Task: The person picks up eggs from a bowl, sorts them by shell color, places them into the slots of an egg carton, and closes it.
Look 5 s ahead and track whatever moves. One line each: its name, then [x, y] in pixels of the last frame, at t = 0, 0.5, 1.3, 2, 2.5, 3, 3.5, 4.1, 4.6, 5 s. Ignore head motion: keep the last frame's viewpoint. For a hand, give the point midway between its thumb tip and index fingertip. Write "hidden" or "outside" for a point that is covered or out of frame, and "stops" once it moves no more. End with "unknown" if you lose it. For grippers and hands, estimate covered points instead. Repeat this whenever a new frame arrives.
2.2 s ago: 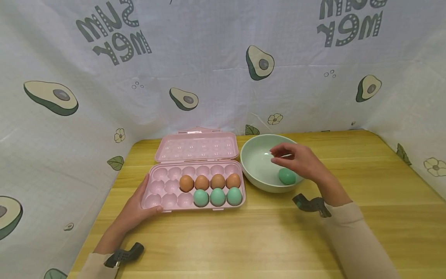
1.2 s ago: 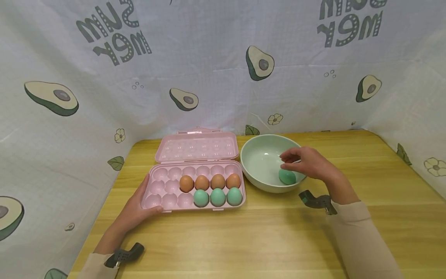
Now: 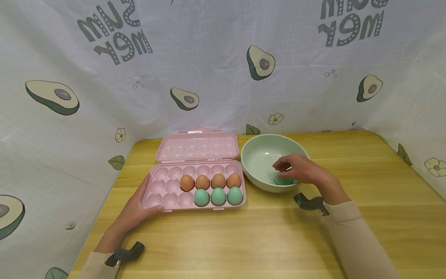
green egg: [282, 178] [280, 178] [281, 177] [281, 175] [280, 171] [276, 167] [274, 162] [271, 160] [264, 159] [252, 162]
right hand: [284, 174] [284, 178] [284, 180] [285, 175] [284, 171] [281, 165] [278, 162] [275, 159] [269, 158] [258, 161]

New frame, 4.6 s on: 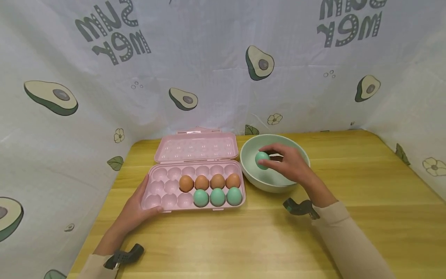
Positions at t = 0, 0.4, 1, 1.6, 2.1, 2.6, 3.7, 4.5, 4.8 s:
green egg: [263, 160] [251, 162] [231, 167] [214, 168] [197, 171] [189, 180] [185, 191] [185, 196] [185, 198]
right hand: [268, 158] [257, 161] [237, 166] [218, 167] [200, 170] [192, 180] [188, 192] [190, 196] [190, 197]

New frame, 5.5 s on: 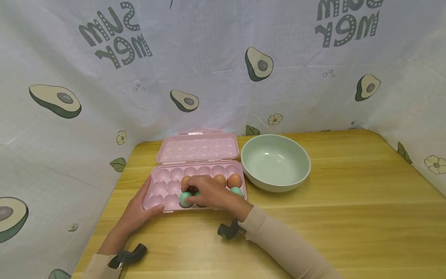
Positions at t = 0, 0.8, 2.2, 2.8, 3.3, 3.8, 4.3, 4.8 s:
pink egg carton with hinged lid: [198, 148] [198, 148] [198, 148] [198, 148] [198, 148] [197, 146] [195, 136] [191, 127]
right hand: [191, 198] [192, 195] [235, 122] [247, 121] [242, 125] [245, 123] [248, 110] [248, 99]

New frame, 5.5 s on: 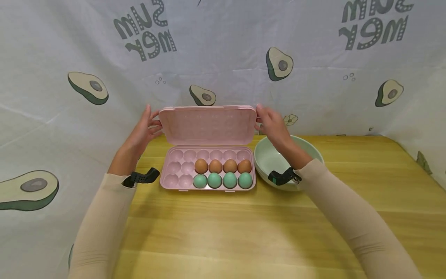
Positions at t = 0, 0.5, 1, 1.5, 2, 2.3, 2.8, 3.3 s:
pink egg carton with hinged lid: [208, 125] [207, 131] [206, 140] [207, 155] [208, 165] stops
left hand: [163, 107] [161, 125] [161, 141] [169, 159] [191, 184] stops
right hand: [263, 107] [264, 123] [264, 134] [255, 156] [239, 181] stops

